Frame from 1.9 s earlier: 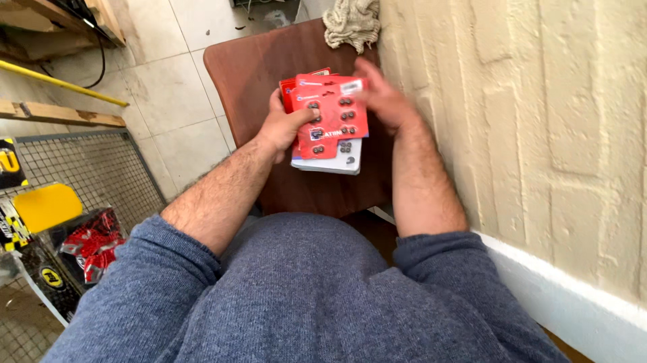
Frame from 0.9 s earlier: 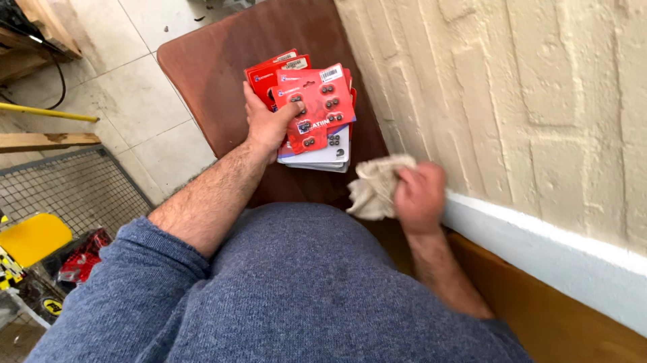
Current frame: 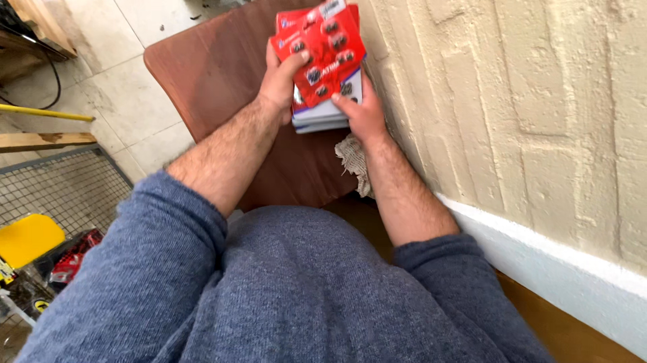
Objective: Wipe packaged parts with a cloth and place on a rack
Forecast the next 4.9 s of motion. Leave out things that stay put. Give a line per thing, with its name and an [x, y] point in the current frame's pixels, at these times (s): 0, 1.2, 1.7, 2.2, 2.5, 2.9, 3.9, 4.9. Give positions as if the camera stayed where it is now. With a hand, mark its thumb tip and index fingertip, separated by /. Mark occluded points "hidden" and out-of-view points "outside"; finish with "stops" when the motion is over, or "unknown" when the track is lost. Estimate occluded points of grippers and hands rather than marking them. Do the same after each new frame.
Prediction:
beige knitted cloth: [354, 163] [354, 163] [354, 163] [354, 163] [354, 163] [354, 163] [339, 173] [262, 216]
stack of red blister cards with small seals: [321, 63] [229, 97] [251, 95] [270, 90] [249, 86] [268, 61] [257, 57] [257, 57]
left hand: [307, 55]/[291, 41] [215, 94]/[195, 81] [243, 92]/[196, 69] [260, 86]/[215, 63] [240, 91]/[203, 68] [260, 68]/[221, 41] [196, 152]/[182, 138] [225, 320]/[227, 314]
right hand: [333, 95]/[341, 69] [256, 141]/[270, 94] [308, 145]/[312, 129] [309, 133]/[321, 117] [281, 134]/[286, 111] [292, 109]/[301, 83] [330, 173]/[327, 150] [282, 193]/[267, 192]

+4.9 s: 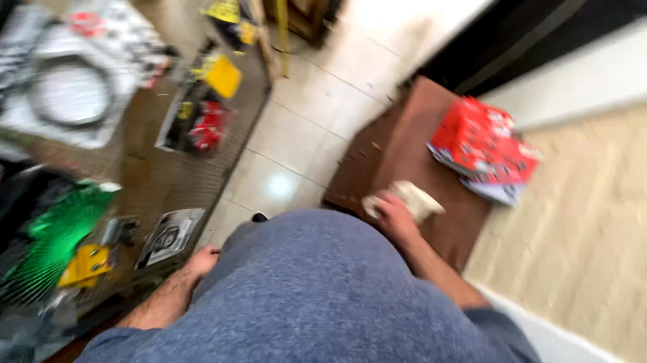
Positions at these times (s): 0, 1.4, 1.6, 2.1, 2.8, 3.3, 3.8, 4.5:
left hand: [225, 254]/[226, 253] [199, 239]/[198, 241] [204, 227]/[205, 228] [218, 250]/[216, 249] [212, 273]/[215, 279] [213, 272]/[217, 278] [212, 276]/[215, 283] [208, 281]/[214, 287]
right hand: [381, 217]/[375, 206] outside outside outside outside outside outside outside

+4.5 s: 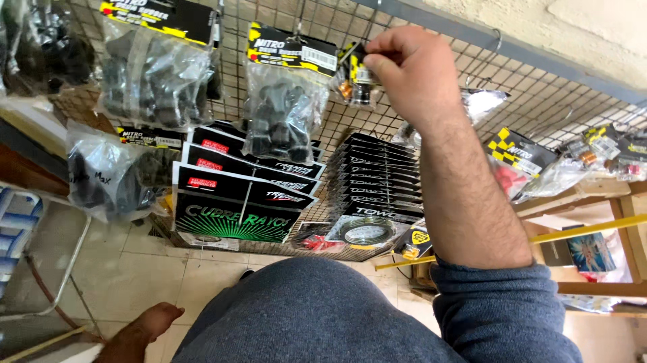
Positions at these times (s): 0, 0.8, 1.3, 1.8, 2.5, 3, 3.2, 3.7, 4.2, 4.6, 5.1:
bunch of Nitro bags with red caps: [514, 163] [514, 163] [489, 163] [485, 160] [502, 161] [474, 158] [475, 160] [480, 151] [482, 145] [487, 148] [511, 181]
left hand: [185, 306]/[175, 311] [240, 290]/[240, 280] [406, 307]/[421, 281] [542, 120]/[551, 119] [555, 87]/[550, 96] [534, 97]/[526, 96] [527, 99]/[519, 105] [537, 82]/[535, 88] [531, 83]/[538, 85] [523, 86]/[526, 89] [522, 82]/[517, 88]
right hand: [370, 61]/[369, 54] [526, 199]/[549, 184] [510, 171]/[521, 163] [509, 159]/[505, 160] [532, 160]/[531, 157] [504, 154]/[499, 161] [504, 157]/[497, 158] [513, 153]/[505, 156] [515, 150]/[505, 156] [517, 149]/[509, 162] [548, 169]/[534, 171]

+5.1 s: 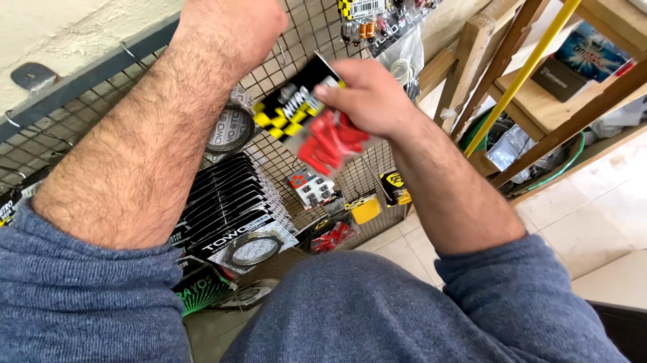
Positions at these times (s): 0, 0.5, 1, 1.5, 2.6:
bunch of Nitro bags with red caps: [315, 119] [413, 206] outside outside outside
left hand: [240, 32]/[251, 36] [318, 65]/[317, 44] outside/[501, 328] outside outside
right hand: [318, 89]/[320, 96] [436, 181]/[431, 181] [481, 347]/[480, 349] outside outside

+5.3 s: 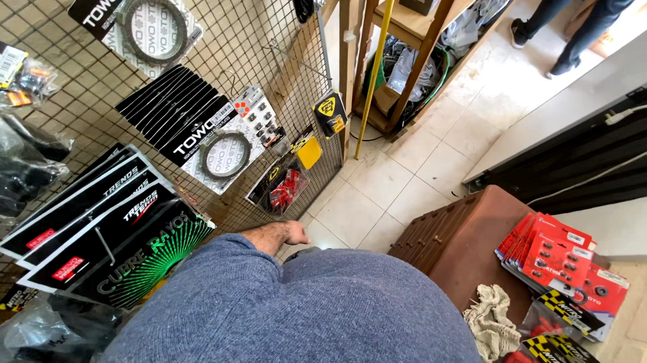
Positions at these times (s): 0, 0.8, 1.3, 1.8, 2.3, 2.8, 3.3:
left hand: [310, 242]/[302, 238] [315, 241]/[306, 238] [313, 243]/[305, 244] [332, 235]/[324, 230] [351, 239]/[344, 235] [365, 272]/[358, 276] [347, 285]/[336, 290]

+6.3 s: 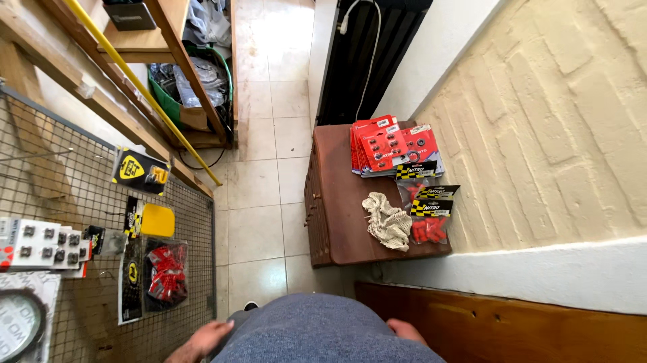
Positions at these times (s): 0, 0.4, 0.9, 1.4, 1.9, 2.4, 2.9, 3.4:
beige knitted cloth: [387, 221] [387, 221] [387, 221] [387, 221] [368, 224] [377, 247] [366, 252] [416, 313]
left hand: [233, 319]/[229, 325] [113, 223]/[191, 156] [251, 220]/[237, 162] [288, 249]/[284, 209] [273, 308]/[270, 300] [363, 253]/[375, 232] [359, 266]/[369, 264] [412, 235]/[403, 222]

